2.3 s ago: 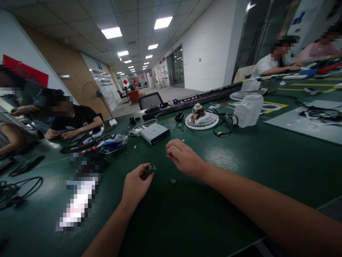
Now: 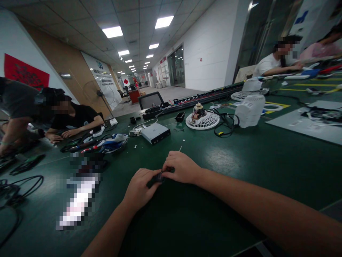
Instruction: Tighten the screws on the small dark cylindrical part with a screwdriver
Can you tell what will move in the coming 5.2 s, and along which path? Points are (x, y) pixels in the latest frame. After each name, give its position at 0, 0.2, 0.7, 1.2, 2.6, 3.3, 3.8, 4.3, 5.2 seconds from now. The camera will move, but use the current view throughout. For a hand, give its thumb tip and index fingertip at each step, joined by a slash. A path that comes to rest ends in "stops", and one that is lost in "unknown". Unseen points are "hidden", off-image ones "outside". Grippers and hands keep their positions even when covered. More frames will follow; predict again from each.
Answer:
small dark cylindrical part: (156, 180) (157, 181) (156, 176) (148, 170) (150, 172) (151, 173) stops
small red-handled screwdriver: (180, 151) (178, 150) (178, 149) (177, 148) (167, 157) stops
small round metal cap: (162, 173) (162, 173) (161, 172) (152, 167) (155, 169) stops
left hand: (159, 182)/(162, 173) (161, 184)/(163, 172) (159, 179)/(161, 167) (151, 173)/(150, 164) (154, 175)/(154, 166) (155, 176)/(154, 166) stops
right hand: (163, 176)/(165, 173) (163, 175)/(165, 173) (165, 163)/(166, 161) (169, 150)/(168, 153) (165, 155)/(164, 158) (165, 153)/(166, 158) (166, 153)/(166, 157) stops

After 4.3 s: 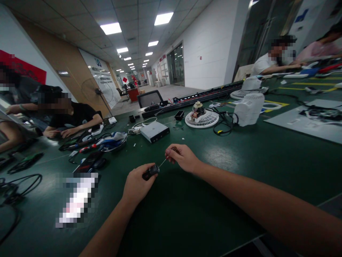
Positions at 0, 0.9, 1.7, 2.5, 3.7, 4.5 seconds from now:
small red-handled screwdriver: (168, 156) (167, 154) (181, 154) (180, 151) (183, 153) (168, 149)
right hand: (164, 151)/(166, 156) (165, 149)/(165, 154) (160, 173)/(160, 169) (162, 171)/(162, 170) (161, 172)/(163, 166) (169, 145)/(168, 145)

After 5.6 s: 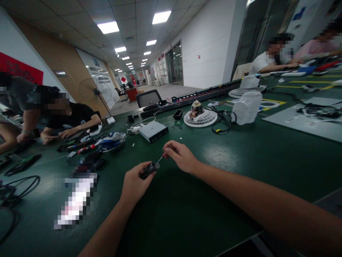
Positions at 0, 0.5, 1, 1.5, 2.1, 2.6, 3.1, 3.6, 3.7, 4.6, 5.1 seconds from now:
small dark cylindrical part: (148, 170) (147, 169) (148, 170) (149, 171) (152, 175) (152, 175) (146, 169) stops
small red-handled screwdriver: (165, 154) (176, 147) (183, 153) (185, 153) (179, 150) (180, 152) (172, 152) (163, 153) (164, 153) (167, 153) (193, 147)
small round metal cap: (157, 166) (161, 167) (160, 164) (159, 161) (160, 170) (158, 172) (152, 164) (152, 165) (152, 165) (168, 157) (163, 158)
left hand: (153, 172)/(152, 162) (152, 172)/(151, 162) (153, 173)/(151, 163) (153, 173)/(152, 163) (158, 178)/(158, 166) (157, 179)/(158, 169) (152, 170)/(150, 161) stops
right hand: (164, 149)/(164, 151) (171, 146)/(168, 148) (163, 170)/(162, 168) (161, 163)/(159, 160) (160, 168)/(159, 169) (160, 173)/(159, 167) (163, 154)/(158, 148) (164, 149)/(164, 150) (164, 149)/(164, 151) (169, 148)/(167, 149) (170, 158)/(171, 153)

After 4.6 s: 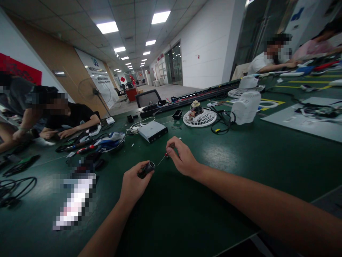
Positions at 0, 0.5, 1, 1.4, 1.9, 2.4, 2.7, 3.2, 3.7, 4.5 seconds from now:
small dark cylindrical part: (146, 169) (147, 169) (151, 173) (151, 173) (153, 177) (150, 170) (144, 168) (147, 169) stops
small red-handled screwdriver: (167, 153) (193, 147) (184, 150) (179, 150) (180, 151) (172, 150) (167, 149) (164, 154) (164, 151) (164, 151)
small round metal cap: (167, 157) (163, 158) (160, 158) (159, 165) (159, 174) (156, 167) (149, 163) (152, 164) stops
left hand: (152, 171)/(151, 162) (152, 172)/(151, 163) (155, 175)/(155, 165) (157, 176)/(156, 165) (157, 179)/(159, 170) (154, 174)/(153, 163) (150, 169)/(147, 161) (152, 171)/(150, 162) stops
right hand: (168, 148)/(167, 149) (170, 157)/(171, 153) (161, 160)/(159, 157) (159, 168)/(156, 166) (161, 172)/(161, 167) (164, 155)/(158, 153) (167, 144)/(163, 145) (164, 149)/(163, 151) (165, 148)/(163, 150) (166, 147)/(164, 149)

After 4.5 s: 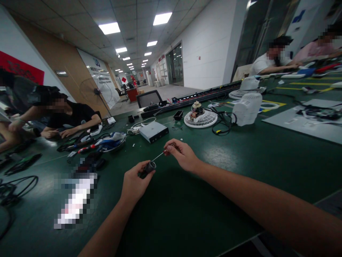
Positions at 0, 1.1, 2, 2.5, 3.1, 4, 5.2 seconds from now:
small red-handled screwdriver: (165, 151) (165, 155) (164, 153) (164, 155) (165, 154) (170, 153) (168, 164)
small round metal cap: (153, 165) (153, 166) (152, 165) (154, 166) (155, 166) hidden (159, 169)
left hand: (153, 172)/(151, 162) (152, 172)/(152, 162) (151, 171)/(150, 161) (153, 172)/(152, 162) (154, 174)/(153, 163) (153, 173)/(152, 163) (158, 177)/(158, 166)
right hand: (167, 147)/(165, 149) (165, 150)/(163, 153) (165, 149)/(163, 151) (165, 150)/(163, 153) (165, 149)/(164, 152) (169, 147)/(168, 151) (162, 170)/(158, 169)

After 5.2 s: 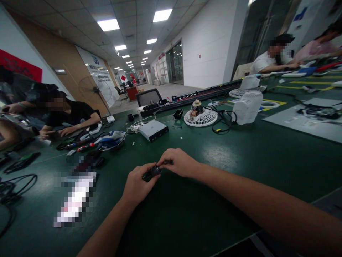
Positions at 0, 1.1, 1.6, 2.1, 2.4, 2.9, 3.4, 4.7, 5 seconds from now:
small dark cylindrical part: (152, 173) (152, 170) (151, 171) (152, 172) (152, 172) (154, 173) (153, 174) (148, 167) (147, 167)
small red-handled screwdriver: (168, 162) (178, 147) (179, 148) (180, 147) (180, 147) hidden hidden (164, 151) (165, 152)
small round metal cap: (159, 168) (156, 167) hidden hidden hidden (159, 171) (157, 174) (153, 163) (152, 162)
left hand: (158, 176)/(157, 165) (157, 175)/(156, 163) (156, 174)/(155, 164) (156, 175)/(156, 164) (156, 174)/(157, 165) (156, 175)/(158, 168) (155, 176)/(158, 169) (153, 170)/(151, 161) (152, 169)/(151, 160)
right hand: (161, 168)/(158, 168) (159, 167)/(157, 165) (159, 170)/(159, 166) (159, 168)/(160, 167) (160, 168)/(161, 167) (160, 171)/(158, 164) (159, 173)/(160, 170) (165, 147)/(164, 149) (166, 147)/(165, 149)

